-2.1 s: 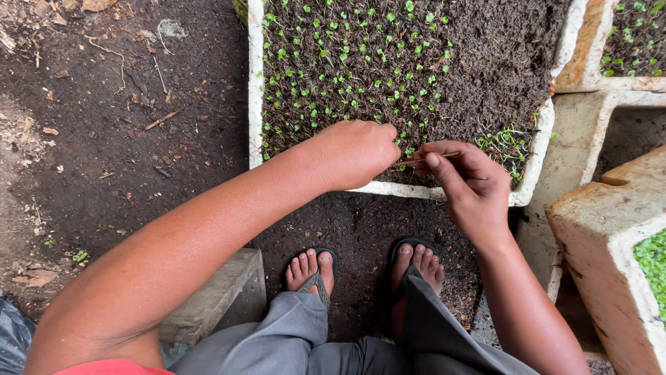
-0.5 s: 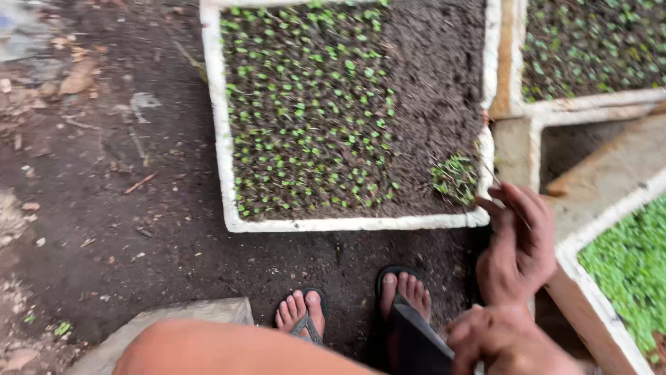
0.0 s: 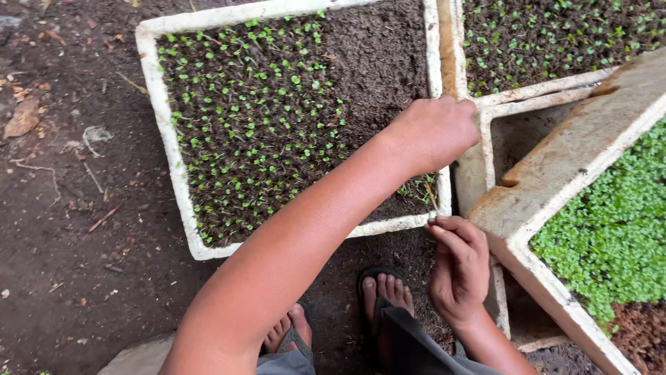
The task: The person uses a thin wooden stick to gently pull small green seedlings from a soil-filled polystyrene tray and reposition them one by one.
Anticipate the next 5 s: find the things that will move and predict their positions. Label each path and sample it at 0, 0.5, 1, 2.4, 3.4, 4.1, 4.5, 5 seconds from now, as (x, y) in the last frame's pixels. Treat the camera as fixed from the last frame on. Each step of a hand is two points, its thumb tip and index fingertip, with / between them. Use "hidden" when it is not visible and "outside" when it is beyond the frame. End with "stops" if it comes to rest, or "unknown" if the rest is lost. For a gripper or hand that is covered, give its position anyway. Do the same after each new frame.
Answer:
thin wooden stick: (432, 199) (436, 203) (421, 213) (319, 215) (376, 206) (437, 158) (436, 157) (432, 172)
left hand: (459, 137)/(462, 135) (454, 136)/(460, 135) (431, 116)/(430, 125) (285, 202)/(286, 212) (332, 175)/(323, 173) (417, 122)/(427, 130) (415, 124)/(425, 136) (366, 119)/(370, 125)
right hand: (445, 239)/(435, 229) (448, 242)/(440, 233) (456, 241)/(452, 230) (323, 214)/(320, 206) (405, 229)/(403, 219) (459, 183)/(454, 172) (459, 180)/(454, 169) (462, 194)/(466, 183)

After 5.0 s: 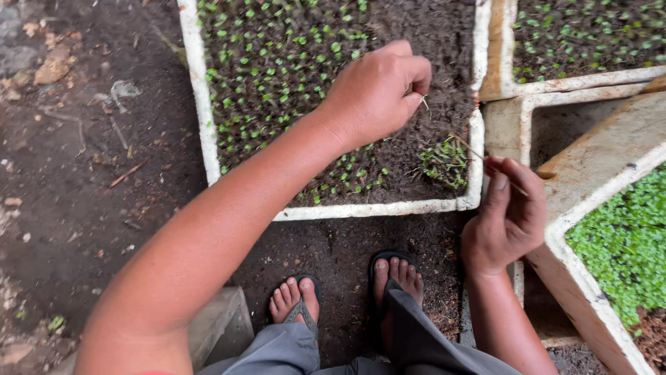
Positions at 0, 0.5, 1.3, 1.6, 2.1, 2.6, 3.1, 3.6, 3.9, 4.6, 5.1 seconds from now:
thin wooden stick: (473, 152) (388, 195) (329, 196) (325, 197) (394, 185) (479, 170) (474, 160) (469, 154) (477, 146) (412, 188) (319, 192)
small green seedling: (425, 102) (304, 183) hidden hidden hidden hidden hidden hidden hidden hidden hidden
small green seedling: hidden hidden hidden hidden hidden hidden hidden hidden (423, 136) (309, 187) (275, 212)
left hand: (409, 92)/(414, 99) (293, 174)/(299, 182) (289, 190)/(300, 191) (288, 191)/(299, 189) (293, 172)/(290, 180) (396, 129)/(391, 142) (441, 124)/(442, 137) (442, 124)/(442, 134) (415, 124)/(418, 137) (296, 180)/(301, 184) (270, 201)/(273, 204)
right hand: (504, 178)/(509, 166) (407, 193)/(404, 186) (338, 193)/(333, 183) (332, 197)/(325, 188) (322, 210)/(315, 203) (504, 204)/(499, 192) (494, 181)/(490, 168) (493, 172)/(488, 160) (500, 169)/(498, 158) (433, 187)/(432, 174) (329, 188)/(326, 176)

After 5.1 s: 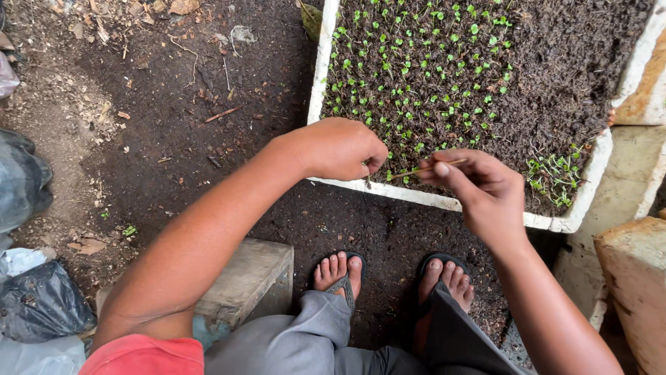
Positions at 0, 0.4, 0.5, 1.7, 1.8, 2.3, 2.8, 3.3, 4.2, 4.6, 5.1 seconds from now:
thin wooden stick: (425, 170) (411, 165) (409, 164) (399, 182) (431, 184) (628, 167) (612, 164) (615, 160) (411, 164) (390, 163) (383, 164)
small green seedling: hidden hidden hidden hidden hidden hidden hidden (567, 132) (368, 174) (351, 173) (348, 174)
left hand: (366, 168)/(368, 172) (364, 165)/(364, 171) (365, 165)/(365, 171) (414, 126)/(392, 133) (431, 123)/(410, 124) (555, 131)/(561, 137) (585, 137)/(583, 146) (561, 123)/(557, 128) (366, 158)/(358, 171) (345, 163)/(344, 171) (345, 160)/(343, 168)
right hand: (438, 168)/(436, 156) (417, 162)/(415, 151) (415, 162)/(413, 151) (408, 195)/(404, 183) (436, 203)/(436, 189) (640, 207)/(643, 194) (627, 193)/(627, 181) (650, 197)/(650, 187) (422, 157)/(420, 148) (402, 158)/(398, 151) (392, 163)/(388, 153)

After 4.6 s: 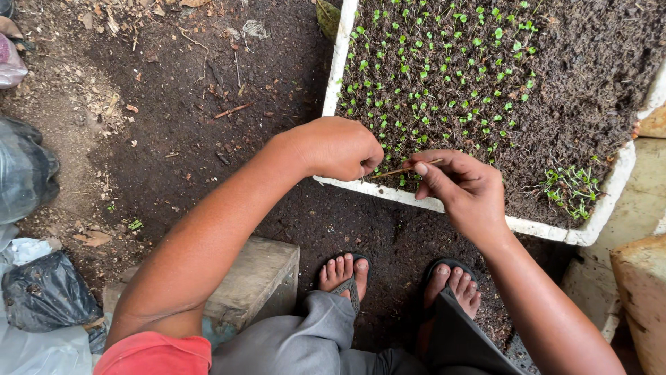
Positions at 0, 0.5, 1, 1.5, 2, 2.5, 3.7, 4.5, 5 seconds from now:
thin wooden stick: (405, 170) (398, 171) (387, 175) (396, 186) (647, 212) (643, 189) (551, 208) (545, 205) (556, 211)
left hand: (358, 168)/(356, 175) (357, 163)/(356, 172) (360, 166)/(359, 174) (431, 121)/(417, 125) (556, 144)/(549, 146) (599, 142)/(600, 157) (488, 189)/(478, 201) (491, 181)/(483, 195) (490, 187)/(480, 199)
right hand: (417, 165)/(413, 157) (408, 170)/(404, 160) (400, 175)/(395, 168) (407, 202)/(408, 189) (655, 245)/(658, 231) (642, 227)/(648, 213) (582, 209)/(579, 200) (570, 202)/(567, 193) (582, 207)/(580, 199)

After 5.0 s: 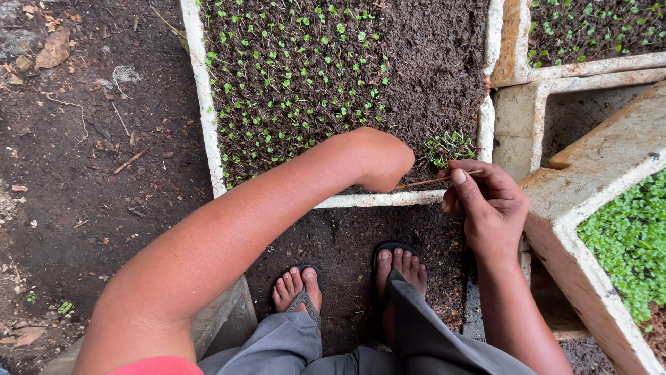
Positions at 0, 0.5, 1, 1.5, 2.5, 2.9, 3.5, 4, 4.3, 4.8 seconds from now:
thin wooden stick: (437, 180) (427, 177) (452, 186) (471, 169) (472, 158) (478, 190) (460, 190) (447, 190) (439, 190) (410, 184)
small green seedling: hidden hidden hidden hidden hidden (425, 175) (374, 194) (352, 215) (360, 209) (371, 199)
left hand: (384, 171)/(377, 186) (387, 169)/(380, 182) (428, 115)/(421, 124) (430, 127)/(431, 140) (433, 115)/(435, 127) (410, 167)/(413, 177) (358, 186)/(365, 196) (349, 203)/(353, 207) (372, 188)/(374, 193) (371, 181)/(373, 181)
right hand: (455, 171)/(453, 163) (440, 170)/(439, 163) (469, 193)/(467, 188) (500, 193)/(498, 180) (497, 181)/(495, 166) (458, 195)/(460, 163) (388, 240)/(388, 229) (403, 245)/(393, 233) (456, 183)/(437, 165) (420, 180)/(412, 170)

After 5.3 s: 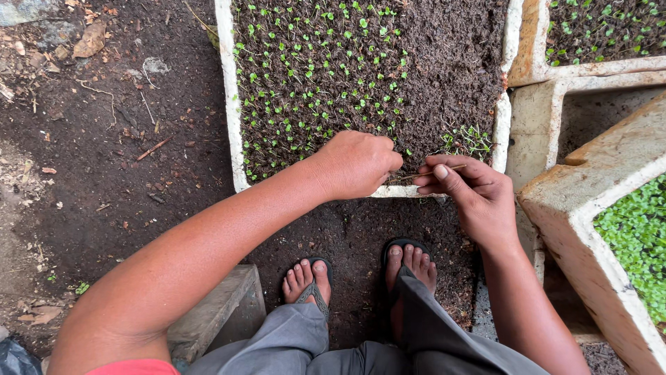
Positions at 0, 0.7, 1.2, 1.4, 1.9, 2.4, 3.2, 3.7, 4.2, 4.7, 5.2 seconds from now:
thin wooden stick: (427, 173) (471, 174) (515, 150) (507, 150) (509, 145) (474, 171) (412, 173) (396, 177) (490, 189) (497, 184) (492, 178)
left hand: (389, 170)/(390, 170) (417, 137)/(409, 139) (454, 116)/(455, 121) (460, 116)/(460, 121) (464, 109)/(463, 120) (393, 133)/(385, 144) (368, 156)/(368, 167) (378, 159)/(374, 168) (432, 139)/(429, 143) (460, 160)/(462, 166) (473, 150)/(469, 161)
right hand: (437, 168)/(429, 160) (495, 187)/(489, 179) (535, 186)/(534, 164) (527, 182)/(523, 163) (527, 178)/(523, 161) (496, 174)/(495, 166) (419, 171)/(420, 161) (403, 178)/(401, 171) (507, 222)/(506, 212) (511, 215)/(507, 206) (507, 206)/(507, 196)

